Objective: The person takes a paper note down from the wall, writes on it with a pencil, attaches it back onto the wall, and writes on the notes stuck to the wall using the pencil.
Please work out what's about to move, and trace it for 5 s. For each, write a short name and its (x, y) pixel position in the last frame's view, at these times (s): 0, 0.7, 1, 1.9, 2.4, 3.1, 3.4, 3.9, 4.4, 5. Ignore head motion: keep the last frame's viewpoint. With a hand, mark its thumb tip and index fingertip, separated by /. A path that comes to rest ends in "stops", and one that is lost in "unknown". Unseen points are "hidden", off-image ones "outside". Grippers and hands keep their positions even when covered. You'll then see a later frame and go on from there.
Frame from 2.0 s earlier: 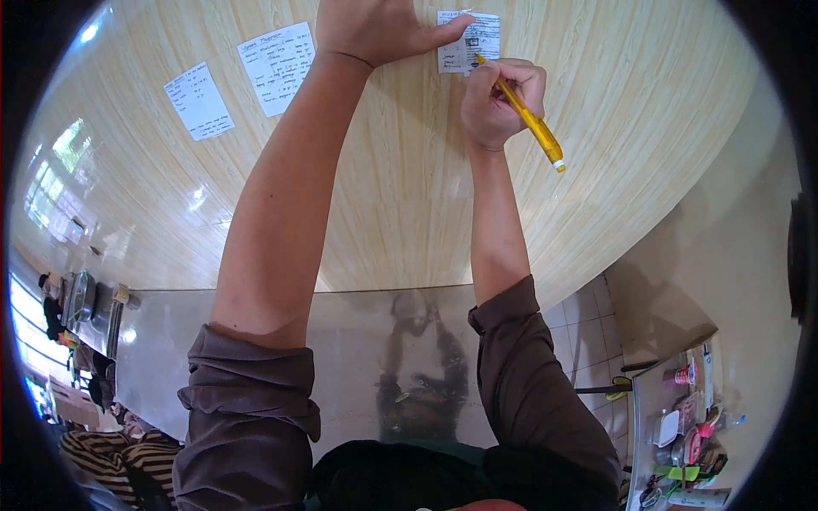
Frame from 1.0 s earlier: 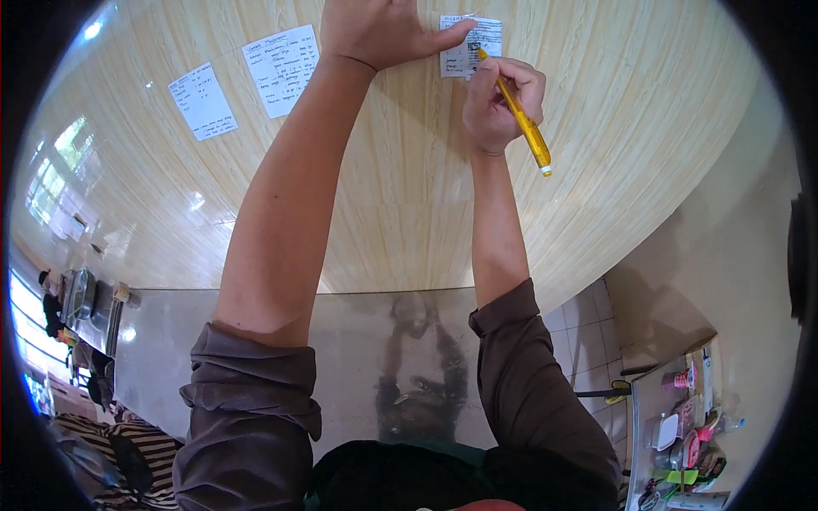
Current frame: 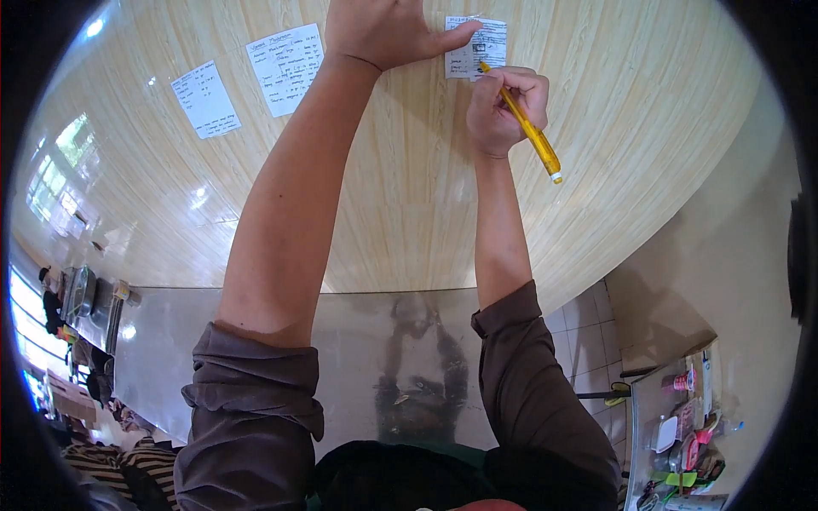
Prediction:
yellow mechanical pencil: (524, 120) (523, 119) (494, 144) (555, 112) (575, 96) (565, 103) stops
white paper note with a fold: (476, 49) (476, 50) (479, 48) (494, 49) stops
left hand: (465, 18)/outside (468, 15)/outside (468, 4)/outside (457, 8)/outside (449, 1)/outside (459, 7)/outside stops
right hand: (488, 67)/(499, 80) (486, 66)/(498, 77) (455, 96)/(506, 90) (536, 55)/(583, 66) (536, 48)/(547, 47) (525, 48)/(538, 56) (527, 50)/(540, 57) stops

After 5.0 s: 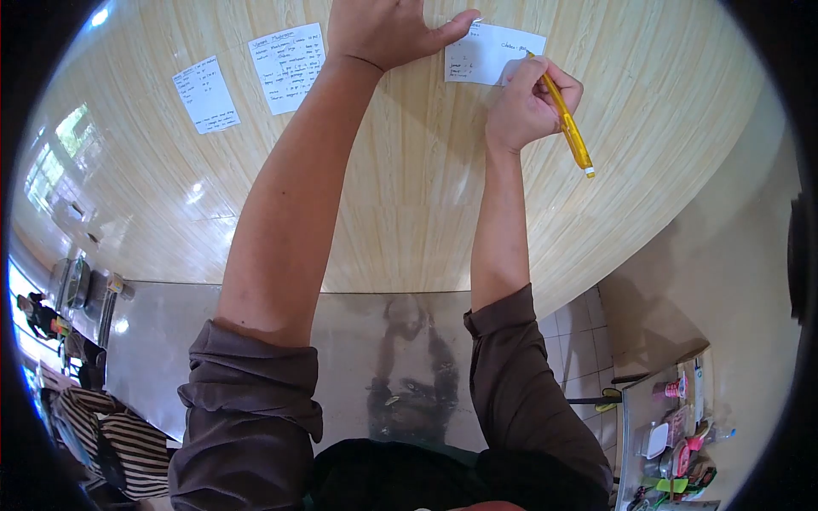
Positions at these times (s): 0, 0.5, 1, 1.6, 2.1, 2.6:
yellow mechanical pencil: (564, 112) (568, 118) (567, 114) (550, 290) (508, 488) (383, 490)
left hand: (462, 7)/outside (459, 7)/outside (458, 8)/outside outside (495, 226)/(466, 163) (377, 507)/(387, 498)
right hand: (531, 56)/(543, 67) (542, 62)/(553, 74) (540, 59)/(553, 69) (537, 260)/(512, 263) (493, 488)/(485, 489) (378, 500)/(385, 502)

